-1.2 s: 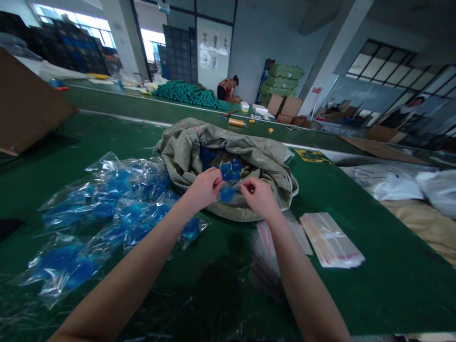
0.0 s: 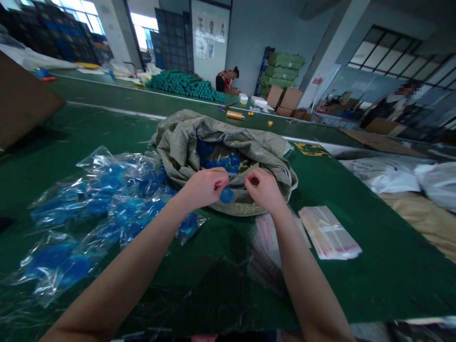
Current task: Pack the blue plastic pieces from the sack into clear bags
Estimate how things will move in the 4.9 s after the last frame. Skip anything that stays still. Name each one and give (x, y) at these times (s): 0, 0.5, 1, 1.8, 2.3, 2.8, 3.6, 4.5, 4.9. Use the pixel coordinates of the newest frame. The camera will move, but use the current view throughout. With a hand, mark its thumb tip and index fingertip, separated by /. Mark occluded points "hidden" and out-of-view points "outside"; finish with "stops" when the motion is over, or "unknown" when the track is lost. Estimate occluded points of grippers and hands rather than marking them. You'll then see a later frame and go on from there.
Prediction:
clear bag with a blue plastic piece: (227, 194) (229, 192) (231, 197) (224, 205) (224, 201) (230, 194) (233, 208) (238, 206) (235, 204)
left hand: (222, 187)/(216, 191) (224, 183)/(212, 184) (224, 188)/(216, 189) (225, 183)/(215, 186) (219, 181)/(211, 183) (223, 176)/(211, 177) (227, 197)/(219, 197) (242, 215)/(227, 206) (238, 211)/(223, 204)
right hand: (247, 180)/(247, 184) (250, 179)/(249, 183) (248, 182)/(246, 187) (233, 187)/(238, 192) (239, 187)/(237, 192) (248, 186)/(247, 190) (248, 196)/(248, 199) (255, 194)/(252, 196) (245, 204)/(243, 204)

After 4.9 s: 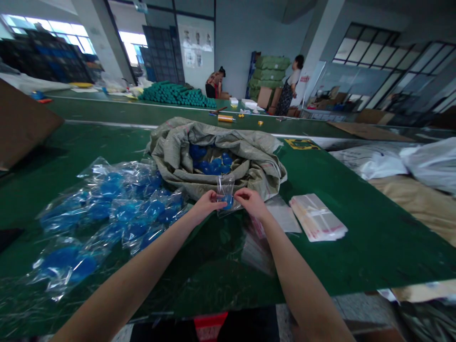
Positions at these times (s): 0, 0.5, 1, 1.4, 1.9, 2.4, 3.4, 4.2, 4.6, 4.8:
left hand: (229, 203)/(214, 198) (226, 200)/(214, 198) (225, 200)/(213, 199) (227, 202)/(214, 203) (222, 198)/(210, 201) (217, 196)/(205, 200) (215, 194)/(206, 199) (213, 195)/(204, 200) (215, 196)/(209, 199) (216, 198)/(210, 200)
right hand: (235, 196)/(234, 198) (237, 192)/(236, 197) (236, 194)/(235, 197) (236, 191)/(235, 194) (238, 190)/(236, 193) (238, 190)/(237, 193) (233, 186)/(233, 181) (229, 186)/(229, 186) (236, 185)/(239, 180) (235, 188)/(234, 188)

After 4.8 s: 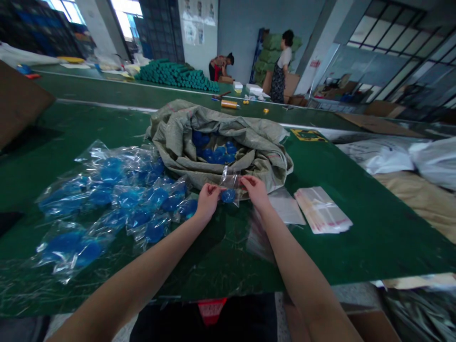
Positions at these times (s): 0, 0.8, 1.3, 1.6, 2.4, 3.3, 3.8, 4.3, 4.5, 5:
left hand: (222, 188)/(215, 190) (222, 186)/(217, 188) (243, 178)/(243, 180) (242, 178)/(239, 182) (244, 177)/(245, 179) (242, 175)/(242, 176) unknown
right hand: (241, 178)/(240, 178) (244, 178)/(243, 180) (245, 180)/(243, 180) (246, 178)/(244, 178) (248, 180)/(243, 179) (247, 181)/(244, 180) (248, 178)/(247, 179) (247, 177)/(247, 179) (246, 179)/(248, 177) (240, 188)/(241, 187)

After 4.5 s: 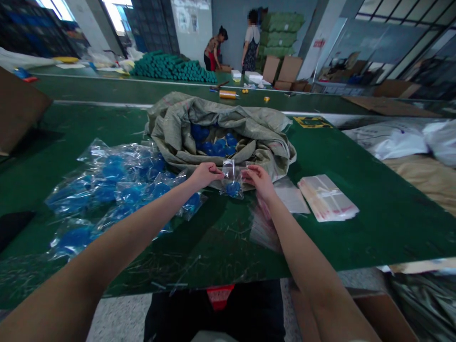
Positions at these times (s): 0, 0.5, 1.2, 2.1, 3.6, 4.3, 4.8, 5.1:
left hand: (225, 177)/(212, 172) (224, 178)/(210, 174) (222, 178)/(208, 176) (220, 180)/(217, 183) (213, 179)/(209, 184) (223, 193)/(212, 188) stops
right hand: (247, 169)/(248, 168) (241, 179)/(242, 179) (244, 179)/(245, 177) (247, 180)/(243, 179) (246, 181)/(241, 183) (249, 182)/(241, 182) (242, 187)/(241, 181) (242, 190)/(242, 180)

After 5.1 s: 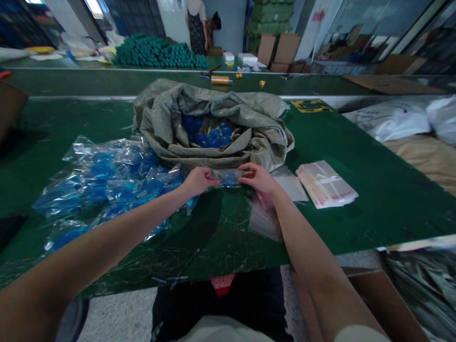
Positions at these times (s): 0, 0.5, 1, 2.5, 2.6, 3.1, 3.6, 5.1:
left hand: (220, 184)/(209, 183) (220, 184)/(211, 183) (219, 181)/(209, 181) (217, 180)/(207, 174) (217, 180)/(208, 174) (220, 182)/(211, 174) (223, 173)/(207, 169) (180, 198)/(174, 202)
right hand: (239, 181)/(238, 171) (239, 180)/(239, 172) (239, 180)/(238, 169) (235, 185)/(239, 174) (236, 184)/(240, 174) (238, 181)/(241, 173) (232, 180)/(233, 171) (250, 154)/(249, 155)

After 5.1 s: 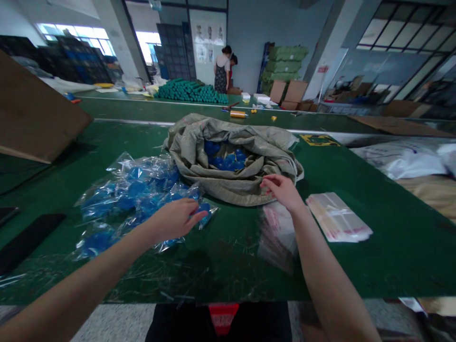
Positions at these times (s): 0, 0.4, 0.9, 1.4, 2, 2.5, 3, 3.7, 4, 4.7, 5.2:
round blue plastic piece: hidden hidden (224, 156) (235, 190) (234, 194) (243, 187) (239, 169) hidden hidden hidden hidden
left hand: (198, 213)/(193, 217) (216, 166)/(214, 167) (227, 160)/(223, 157) (234, 188)/(235, 185) (234, 187)/(236, 188) (143, 206)/(120, 225) (131, 200)/(142, 192) outside/(81, 215) (10, 244)/(51, 213) outside/(69, 227) (108, 202)/(122, 176)
right hand: (263, 181)/(262, 181) (285, 205)/(284, 206) (277, 201)/(274, 197) (235, 197)/(236, 186) (233, 199)/(233, 189) (245, 189)/(245, 186) (235, 170)/(239, 164) (229, 170)/(233, 161) (154, 193)/(151, 189) (83, 242)/(82, 245) (134, 217)/(138, 211)

